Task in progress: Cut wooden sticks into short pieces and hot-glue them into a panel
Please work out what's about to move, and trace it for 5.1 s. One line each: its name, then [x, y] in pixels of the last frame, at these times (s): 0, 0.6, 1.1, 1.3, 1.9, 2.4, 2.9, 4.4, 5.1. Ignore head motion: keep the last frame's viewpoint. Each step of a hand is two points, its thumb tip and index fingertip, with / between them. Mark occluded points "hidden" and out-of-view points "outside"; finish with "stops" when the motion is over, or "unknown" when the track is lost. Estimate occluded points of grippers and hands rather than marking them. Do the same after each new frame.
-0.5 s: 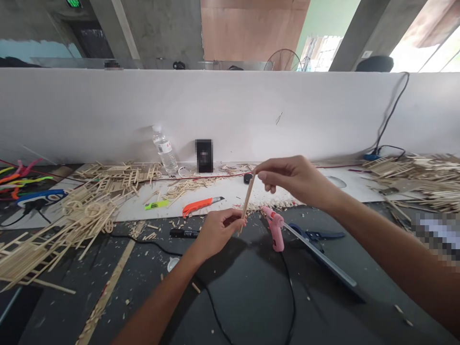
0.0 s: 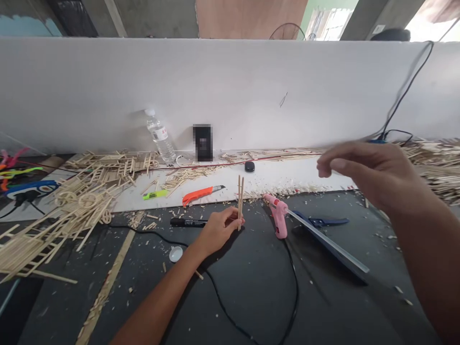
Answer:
blue hand cutter: [316, 230] [316, 230] [316, 230] [316, 230] [297, 217] [269, 197] [237, 175] [236, 172] [233, 177]
long wooden stick: [239, 201] [260, 151] [261, 153] [240, 158] [189, 174] [174, 143] [134, 136] [158, 139] [165, 143]
long wooden stick: [242, 201] [260, 151] [270, 173] stops
left hand: [243, 219]/[245, 221] [257, 179]/[255, 179] [265, 164]/[264, 163] [253, 163]/[250, 163] [228, 177]/[221, 179] [186, 130]/[182, 137] [181, 127]/[178, 132] [199, 131]/[195, 137] [202, 133]/[204, 130]
right hand: [319, 163]/[312, 166] [322, 197]/[319, 196] unknown

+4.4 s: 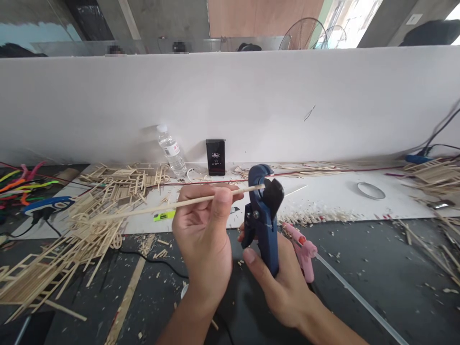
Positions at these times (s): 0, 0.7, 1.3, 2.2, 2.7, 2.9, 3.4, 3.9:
blue hand cutter: [263, 218] [259, 221] [256, 222] [256, 221] [257, 222] [257, 223] [253, 217] [238, 219]
long wooden stick: [178, 204] [187, 209] [194, 209] [198, 226] [202, 225] [199, 224] [185, 239] hidden
left hand: [227, 189]/[222, 195] [231, 190]/[235, 189] [237, 193]/[232, 189] [243, 201]/[242, 197] [240, 199]/[241, 197] [239, 200]/[239, 198] [242, 199]/[235, 176] [214, 182]/[237, 195]
right hand: [245, 246]/[243, 247] [245, 249]/[246, 251] [246, 248]/[250, 252] [245, 242]/[248, 246] [245, 241]/[247, 249] [245, 244]/[248, 250] [245, 241]/[253, 252] [236, 240]/[240, 247]

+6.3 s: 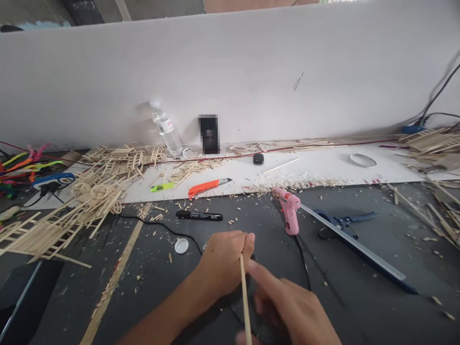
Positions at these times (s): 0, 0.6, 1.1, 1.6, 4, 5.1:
blue hand cutter: [346, 230] [346, 230] [346, 230] [346, 230] [318, 293] [269, 266]
long wooden stick: [246, 299] [271, 224] [256, 235] [252, 233] [240, 214] [244, 214]
left hand: [251, 236]/[238, 258] [233, 229]/[240, 219] [248, 245]/[252, 244] [245, 249]/[247, 255] [244, 236]/[240, 227] [245, 239]/[240, 235]

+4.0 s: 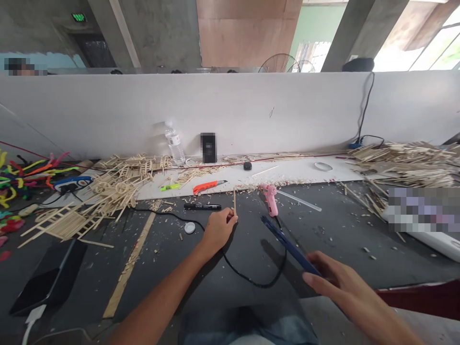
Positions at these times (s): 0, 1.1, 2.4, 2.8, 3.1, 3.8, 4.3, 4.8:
blue hand cutter: [291, 249] [257, 232] [253, 234] [265, 225] [264, 237] [249, 228] [248, 228] [253, 218]
long wooden stick: [234, 203] [238, 203] [240, 203] [247, 202] [242, 211] [231, 204] [232, 206] [231, 212]
left hand: [238, 219]/[235, 215] [239, 220]/[235, 219] [238, 221]/[234, 221] [238, 219]/[238, 216] [230, 207]/[239, 206] [231, 207]/[234, 218] [232, 205]/[235, 216] unknown
right hand: [303, 271]/[302, 264] [263, 244]/[272, 239] [260, 248]/[266, 252] [266, 240]/[269, 243] [274, 249]/[272, 238] [260, 236]/[267, 240] [263, 239]/[266, 239] [257, 229]/[266, 238]

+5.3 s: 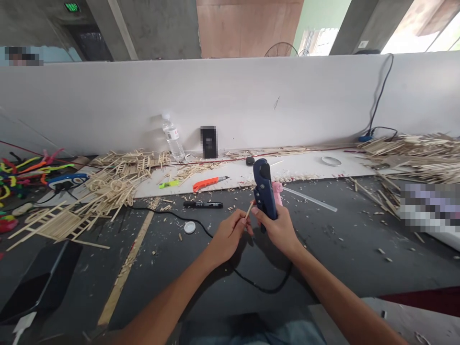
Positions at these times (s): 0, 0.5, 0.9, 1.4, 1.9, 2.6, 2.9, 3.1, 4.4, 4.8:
blue hand cutter: [264, 190] [279, 190] [280, 190] [271, 196] [264, 199] [265, 207] [273, 242] [267, 247] [274, 240] [272, 244]
long wooden stick: [232, 217] [231, 224] [239, 220] [243, 222] [243, 220] [243, 218] [243, 220] [243, 221] [245, 222] [237, 232]
short wooden stick piece: [249, 210] [254, 216] [254, 218] [254, 223] [251, 225] hidden hidden hidden hidden hidden
left hand: [247, 217]/[251, 227] [237, 215]/[242, 213] [232, 208]/[230, 205] [249, 220]/[244, 215] [249, 226]/[247, 225] [247, 227]/[247, 229] [246, 227]/[246, 230] [245, 227]/[245, 235] [246, 228]/[247, 224] [247, 213]/[254, 219]
right hand: [252, 206]/[251, 207] [262, 206]/[262, 209] [264, 208]/[263, 212] [258, 214]/[261, 220] [256, 219]/[257, 222] [273, 226]/[264, 226] [276, 253]/[278, 243] [275, 259]/[277, 250] [277, 255]/[282, 253] [281, 255]/[277, 247]

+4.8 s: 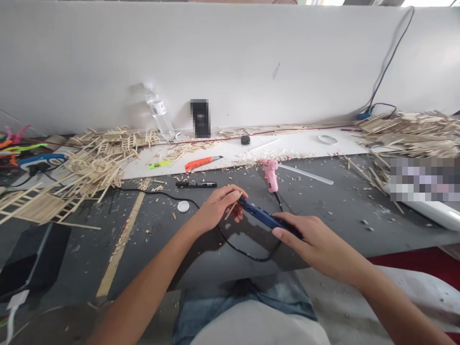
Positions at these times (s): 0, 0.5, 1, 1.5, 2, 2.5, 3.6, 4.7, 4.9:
blue hand cutter: [266, 218] [252, 206] [248, 200] [248, 200] [283, 176] [311, 157] [317, 153] [305, 123] [299, 108]
long wooden stick: [263, 146] [263, 146] [263, 146] [263, 146] [263, 146] [263, 146] hidden [276, 150] [256, 162]
left hand: [242, 190]/[249, 196] [231, 185]/[235, 190] [230, 183]/[234, 188] [219, 168]/[224, 173] [194, 147]/[195, 147] [242, 189]/[247, 188] unknown
right hand: [275, 229]/[271, 221] [256, 212]/[268, 214] [261, 208]/[266, 208] [268, 209]/[269, 214] unknown

